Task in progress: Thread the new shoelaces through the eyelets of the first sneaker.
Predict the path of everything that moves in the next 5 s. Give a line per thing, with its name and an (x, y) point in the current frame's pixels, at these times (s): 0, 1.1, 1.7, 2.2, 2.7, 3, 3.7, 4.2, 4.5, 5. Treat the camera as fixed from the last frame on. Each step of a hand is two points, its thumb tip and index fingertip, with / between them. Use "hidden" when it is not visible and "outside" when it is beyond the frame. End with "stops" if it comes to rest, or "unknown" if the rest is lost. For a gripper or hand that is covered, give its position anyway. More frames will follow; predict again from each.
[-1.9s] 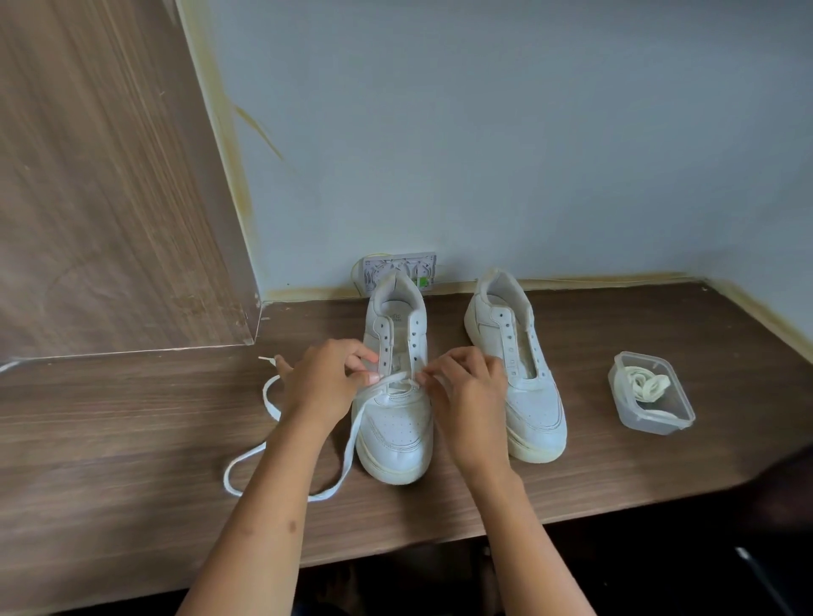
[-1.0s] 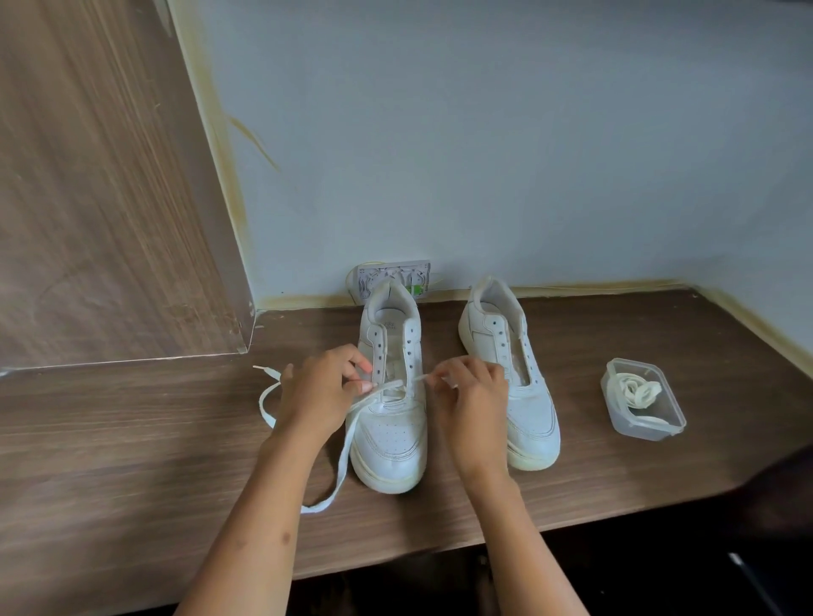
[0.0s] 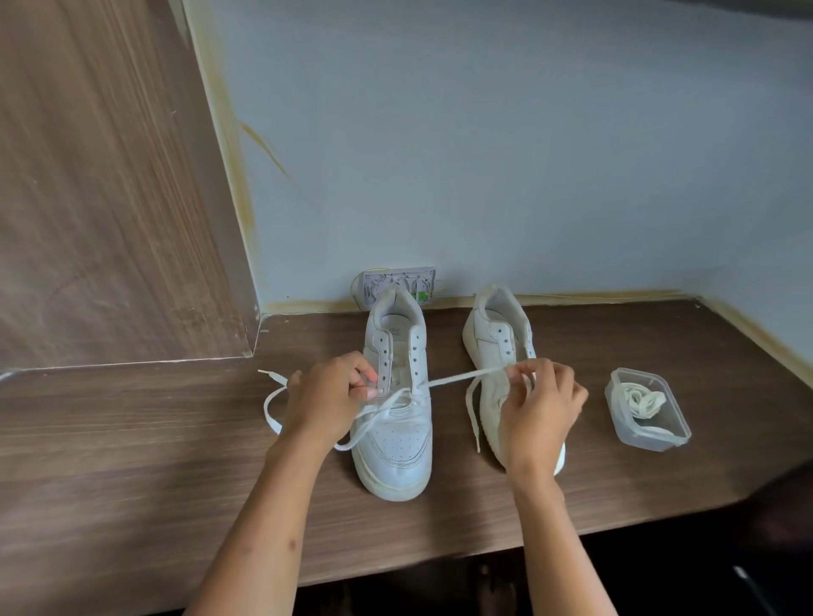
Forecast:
white shoelace: (409, 392) (396, 400) (422, 386) (404, 397) (388, 417) (400, 370) (411, 368) (420, 382) (418, 375) (416, 376)
left hand: (376, 381)/(376, 379) (372, 383)/(376, 380) (372, 381)/(376, 379) (375, 369)/(374, 405) (422, 359)/(428, 355) (335, 332)/(333, 340) (385, 352)/(390, 349) (413, 382)/(410, 336) (410, 373)/(413, 380) (423, 371)/(423, 356)
right hand: (518, 380)/(519, 372) (426, 386)/(428, 381) (495, 375)/(495, 364) (467, 374)/(470, 357) (391, 394)/(376, 394) (460, 375)/(451, 391) (449, 380)/(440, 390) (458, 388)/(432, 360) (439, 382)/(430, 370) (437, 380)/(429, 355)

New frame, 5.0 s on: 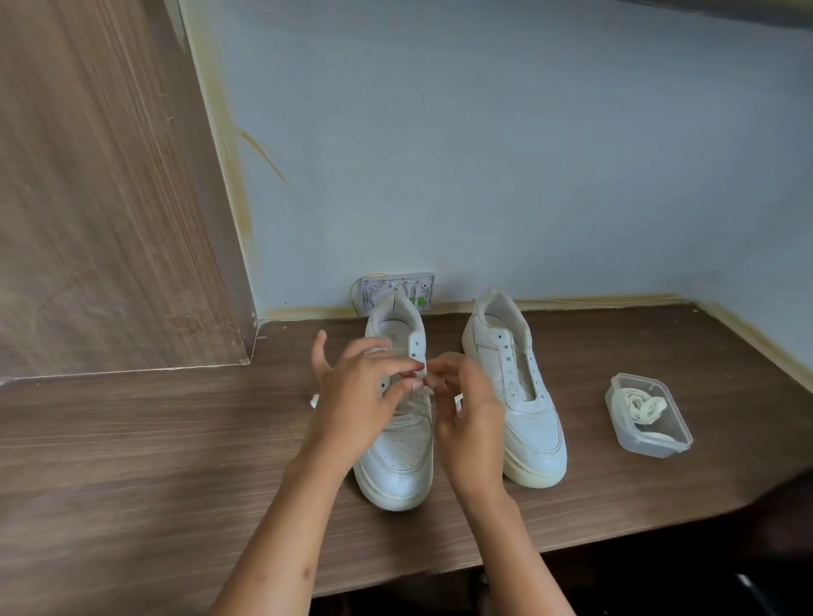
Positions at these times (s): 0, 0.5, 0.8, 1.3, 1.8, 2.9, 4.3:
white shoelace: (417, 384) (405, 379) (408, 383) (411, 400) (410, 397) (395, 406) (400, 412)
left hand: (423, 378)/(423, 362) (399, 383)/(393, 383) (405, 391)/(394, 391) (398, 390)/(393, 394) (400, 397)/(395, 399) (370, 361)/(394, 338) (398, 376)/(401, 342)
right hand: (438, 387)/(429, 362) (416, 382)/(435, 365) (409, 385)/(434, 369) (416, 387)/(429, 382) (411, 389)/(428, 382) (412, 392)/(416, 387) (421, 399)/(422, 395)

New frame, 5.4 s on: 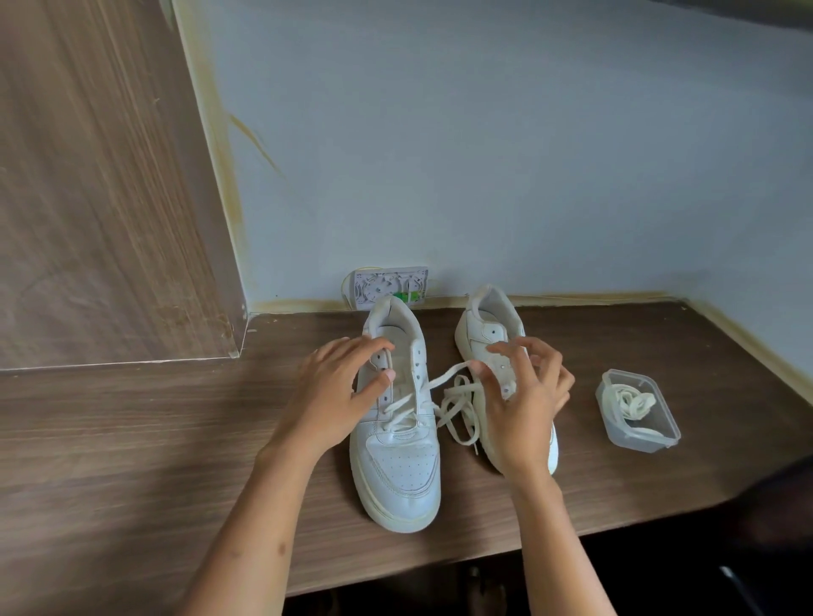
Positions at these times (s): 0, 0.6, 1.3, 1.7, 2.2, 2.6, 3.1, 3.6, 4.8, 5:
white shoelace: (433, 400) (444, 405) (446, 408) (453, 416) (448, 409) (445, 409) (441, 409) (441, 400) (437, 396) (441, 385)
left hand: (393, 368)/(393, 345) (387, 369)/(388, 345) (375, 371)/(386, 343) (368, 386)/(391, 353) (371, 388)/(391, 357) (373, 389)/(392, 353) (432, 382)/(442, 354) (393, 374)/(404, 379) (439, 382)/(436, 385) (417, 372)/(424, 390)
right hand: (475, 361)/(486, 349) (465, 449)/(477, 460) (471, 392)/(462, 388) (518, 378)/(502, 365) (519, 340)/(526, 321) (467, 446)/(456, 446) (449, 409)/(446, 412) (491, 404)/(476, 399) (419, 404)/(413, 386) (462, 386)/(450, 382)

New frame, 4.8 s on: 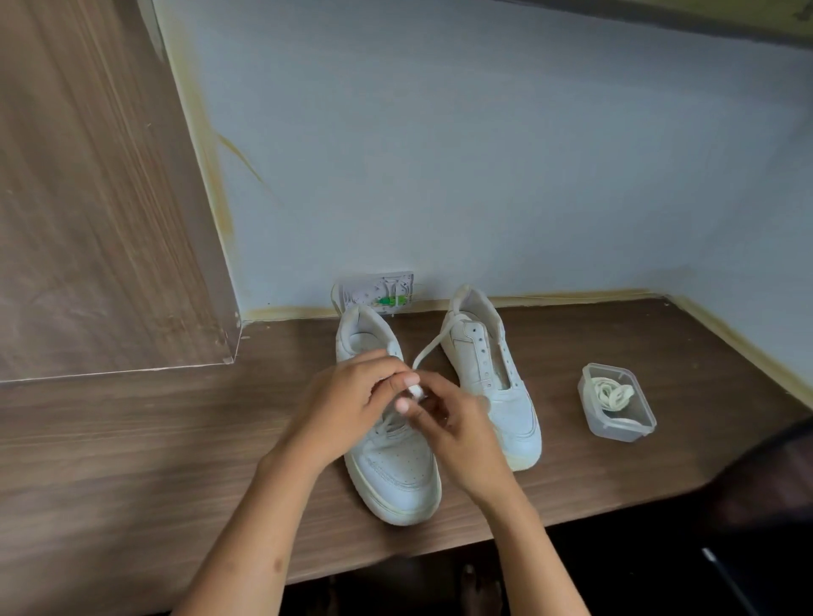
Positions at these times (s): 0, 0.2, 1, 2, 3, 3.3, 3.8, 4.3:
white sneaker: (387, 422) (387, 422) (387, 422) (380, 417) (383, 419) (379, 413) (380, 403) (380, 403)
white shoelace: (415, 389) (420, 379) (413, 376) (389, 404) (398, 398) (404, 401) (402, 392) (389, 400)
left hand: (415, 375)/(416, 379) (396, 367)/(404, 384) (382, 374)/(396, 355) (372, 418)/(384, 386) (375, 410)/(363, 404) (338, 372)/(331, 377) (373, 394)/(355, 390) (272, 385)/(267, 397)
right hand: (399, 397)/(393, 380) (440, 379)/(429, 376) (428, 377)/(424, 351) (401, 396)/(395, 390) (396, 432)/(419, 405) (364, 467)/(385, 450) (364, 450)/(427, 399) (370, 450)/(426, 396)

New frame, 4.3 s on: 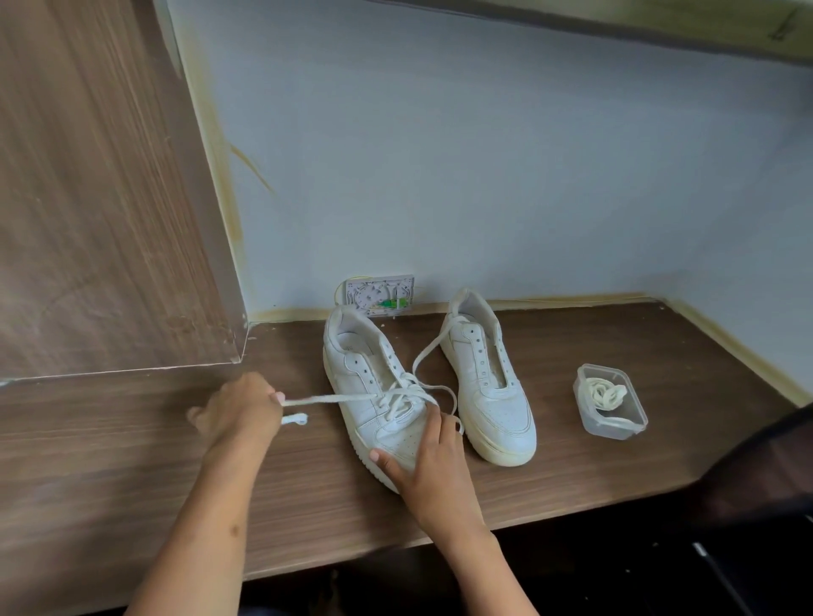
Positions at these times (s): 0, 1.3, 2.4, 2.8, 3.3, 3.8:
white sneaker: (381, 400) (384, 403) (366, 413) stops
white shoelace: (390, 398) (396, 398) (369, 404) stops
left hand: (278, 382)/(274, 394) (346, 357)/(340, 365) (318, 361)/(316, 366) (316, 367)/(324, 366) (322, 366)/(328, 362) (333, 368)/(345, 356)
right hand: (371, 444)/(425, 393) (367, 446)/(420, 407) (373, 424)/(398, 442) (434, 436)/(420, 413) (424, 427)/(427, 434) (443, 415)/(438, 422)

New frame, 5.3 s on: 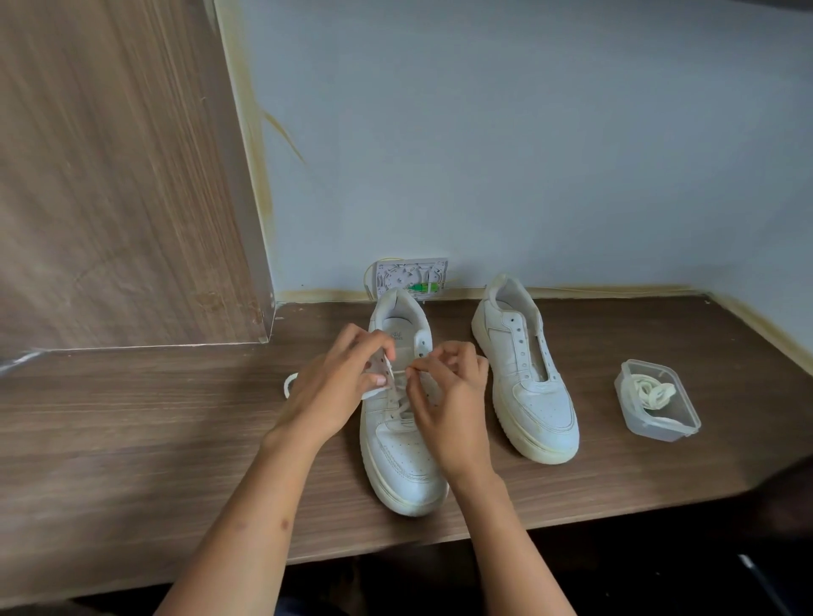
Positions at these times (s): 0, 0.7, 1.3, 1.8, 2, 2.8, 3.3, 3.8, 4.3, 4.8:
white sneaker: (399, 408) (398, 407) (402, 406) (406, 395) (398, 377) (390, 374) (395, 376) (391, 375) (403, 377) (415, 386)
white shoelace: (398, 392) (395, 388) (399, 392) (406, 386) (409, 365) (403, 369) (418, 366) (394, 370) (388, 370) (401, 381)
left hand: (385, 376)/(390, 359) (383, 379)/(391, 357) (388, 380)/(401, 343) (377, 354)/(373, 360) (327, 359)/(325, 370) (337, 358)/(315, 387) (402, 360)/(380, 374) (316, 385)/(305, 394) (335, 339)/(327, 359) (375, 386)/(372, 376)
right hand: (410, 372)/(407, 367) (402, 364)/(399, 364) (400, 367)/(400, 359) (397, 450)/(408, 425) (443, 424)/(445, 393) (429, 424)/(449, 384) (419, 411)/(454, 372) (415, 412)/(455, 366) (406, 418)/(455, 369) (396, 430)/(458, 396)

